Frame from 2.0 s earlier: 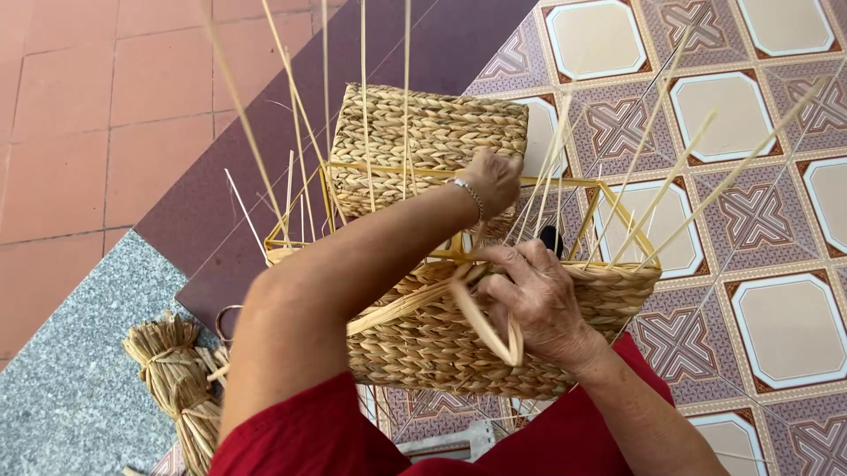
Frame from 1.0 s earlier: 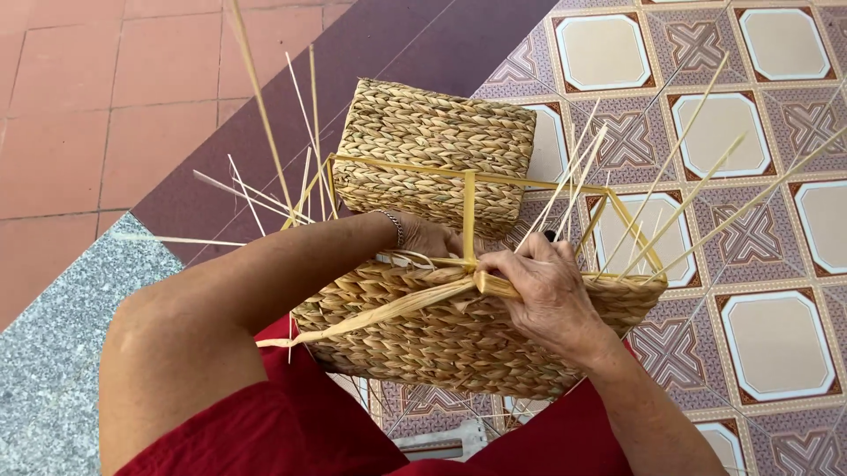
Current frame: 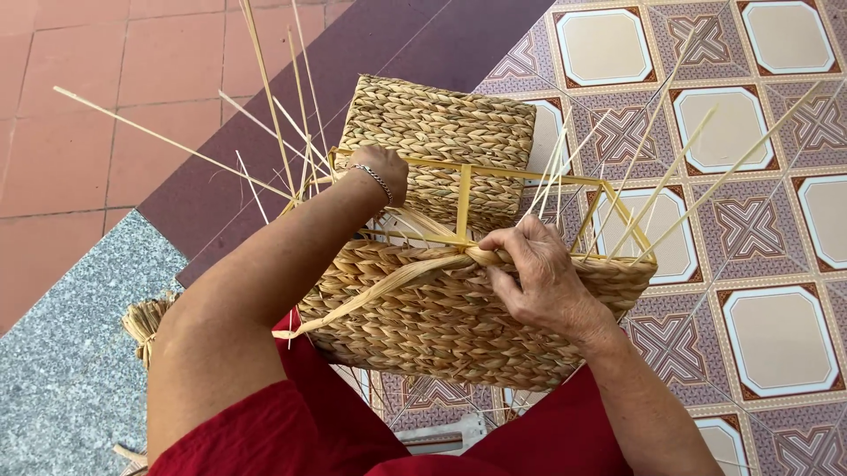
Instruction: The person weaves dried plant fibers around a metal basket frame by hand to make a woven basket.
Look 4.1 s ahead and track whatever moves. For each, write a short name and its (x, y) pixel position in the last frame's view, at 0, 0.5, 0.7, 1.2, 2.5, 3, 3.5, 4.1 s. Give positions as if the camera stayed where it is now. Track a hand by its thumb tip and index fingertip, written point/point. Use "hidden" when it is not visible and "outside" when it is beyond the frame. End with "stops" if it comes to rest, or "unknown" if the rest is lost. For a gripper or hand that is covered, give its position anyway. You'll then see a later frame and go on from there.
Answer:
dried plant fiber strand: (426, 225) (408, 225) (392, 224) (421, 226) (540, 150) (351, 256) (279, 282) (285, 278)
dried plant fiber strand: (371, 294) (362, 301) (362, 301) (367, 303) hidden (367, 295) (272, 294) (313, 314)
left hand: (395, 197)/(382, 182) (412, 221)/(408, 217) (406, 216)/(393, 215) (404, 229)/(392, 232) (563, 268)/(583, 237) (299, 262)/(303, 254) (387, 247)/(396, 231) (448, 247)/(445, 231)
right hand: (494, 268)/(488, 248) (496, 254)/(493, 245) (498, 252)/(496, 244) (498, 253)/(497, 238) (495, 236)/(499, 226) (478, 247)/(482, 240) (472, 257)/(460, 237) (479, 248)/(474, 239)

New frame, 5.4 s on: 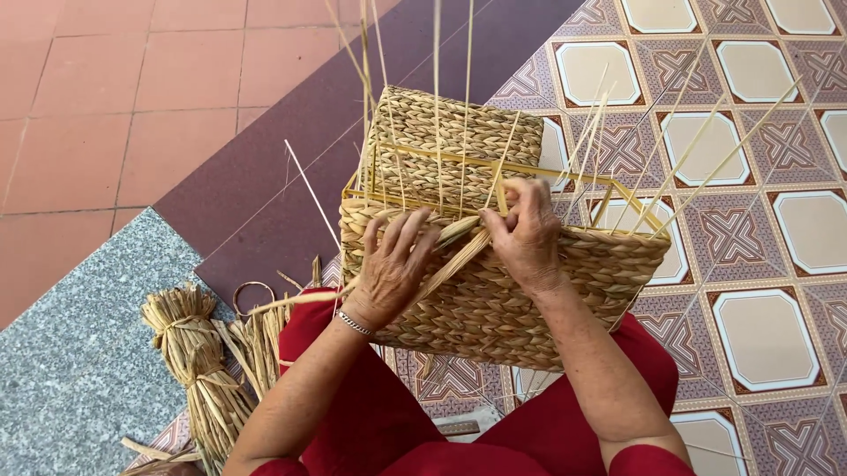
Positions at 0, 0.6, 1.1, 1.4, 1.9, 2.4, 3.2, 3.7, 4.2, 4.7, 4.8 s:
partly woven basket on yellow metal frame: (492, 280) (497, 281) (500, 282) (501, 281) (498, 280) (500, 282) (510, 279) stops
dried plant fiber strand: (430, 284) (354, 246) (438, 305) (359, 237) (340, 286) (335, 138) (420, 274) (338, 263) (322, 259) (353, 269) (361, 248)
dried plant fiber strand: (357, 280) (440, 241) (341, 204) (424, 274) (340, 251) (348, 286) (322, 160) (443, 246) (322, 233) (321, 310) (309, 317)
left hand: (424, 263)/(437, 233) (466, 218)/(466, 186) (453, 256)/(458, 239) (415, 242)/(417, 222) (429, 248)/(428, 239) (453, 219)/(447, 203) (433, 242)/(424, 202) (434, 264)/(422, 240) (423, 240)/(442, 224) (446, 200)/(439, 189) (445, 201)/(441, 197)
right hand: (486, 207)/(496, 197) (488, 226)/(479, 214) (473, 226)/(471, 221) (476, 217)/(480, 209) (470, 225)/(460, 208) (476, 230)/(471, 221) (467, 231)/(466, 225) (466, 207)/(464, 194) (459, 222)/(459, 211) stops

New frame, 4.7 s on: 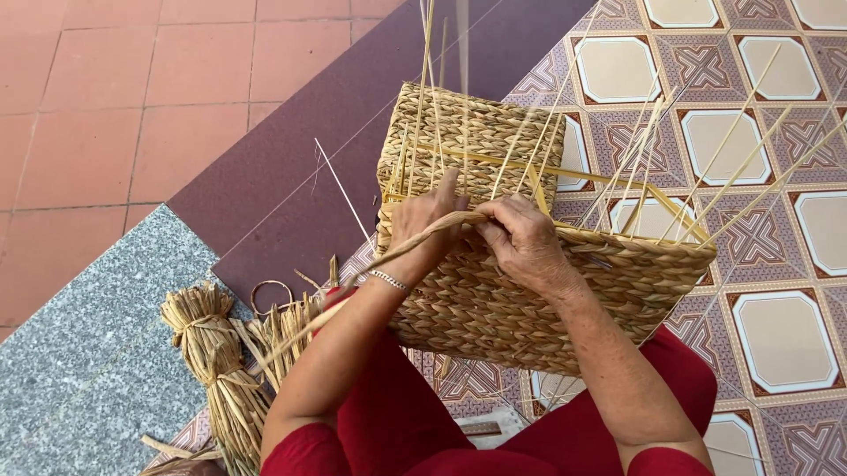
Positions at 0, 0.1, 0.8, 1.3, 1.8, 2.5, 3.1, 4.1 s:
dried plant fiber strand: (371, 267) (378, 245) (427, 302) (429, 315) (329, 179) (443, 233) (341, 246) (409, 171)
dried plant fiber strand: (337, 307) (325, 314) (334, 215) (371, 254) (445, 217) (285, 172) (427, 267) (317, 279)
left hand: (465, 199)/(457, 188) (464, 201)/(460, 196) (407, 221)/(421, 207) (441, 271)/(444, 241) (434, 207)/(431, 182) (433, 213)/(442, 212) (403, 232)/(414, 218) (430, 198)/(434, 196)
right hand: (479, 226)/(478, 214) (479, 223)/(478, 212) (467, 220)/(470, 216) (473, 204)/(471, 199) (465, 219)/(460, 209) (471, 213)/(469, 205) (463, 210)/(465, 210) (461, 212)/(458, 200)

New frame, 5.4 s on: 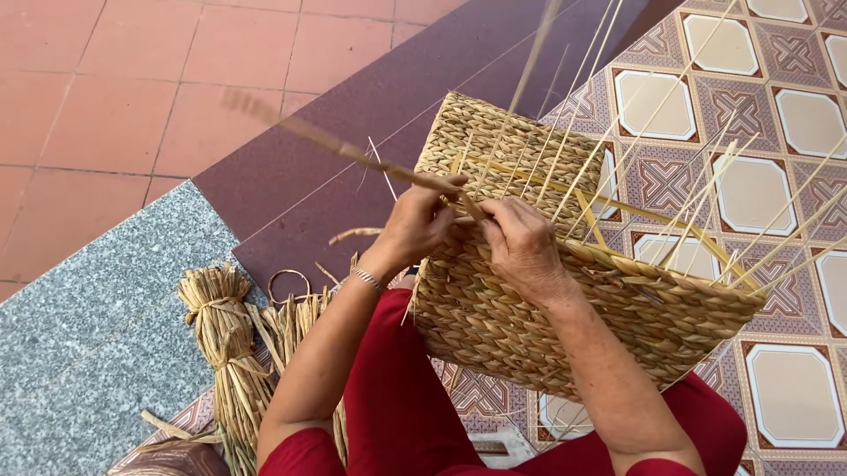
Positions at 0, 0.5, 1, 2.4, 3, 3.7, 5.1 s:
dried plant fiber strand: (371, 233) (366, 200) (447, 237) (452, 247) (420, 228) (433, 225) (355, 184)
dried plant fiber strand: (357, 156) (445, 235) (364, 223) (364, 252) (400, 205) (432, 194) (431, 224)
left hand: (456, 207)/(464, 183) (447, 229)/(460, 222) (437, 214)/(430, 210) (457, 238)/(459, 212) (443, 202)/(453, 205) (404, 178)/(412, 179) (435, 207)/(427, 202)
right hand: (479, 221)/(478, 211) (472, 210)/(472, 206) (472, 207)/(480, 209) (467, 234)/(464, 203) (448, 235)/(460, 210) (466, 218)/(471, 205) (468, 214)/(468, 206)

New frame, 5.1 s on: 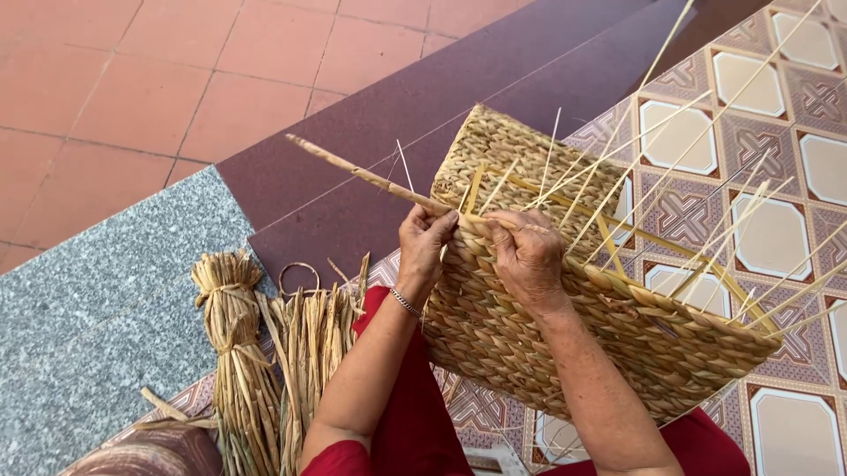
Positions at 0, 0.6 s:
dried plant fiber strand: (377, 181) (472, 221)
left hand: (452, 211)/(445, 206) (459, 212)/(467, 222)
right hand: (488, 221)/(488, 213) (508, 201)/(488, 197)

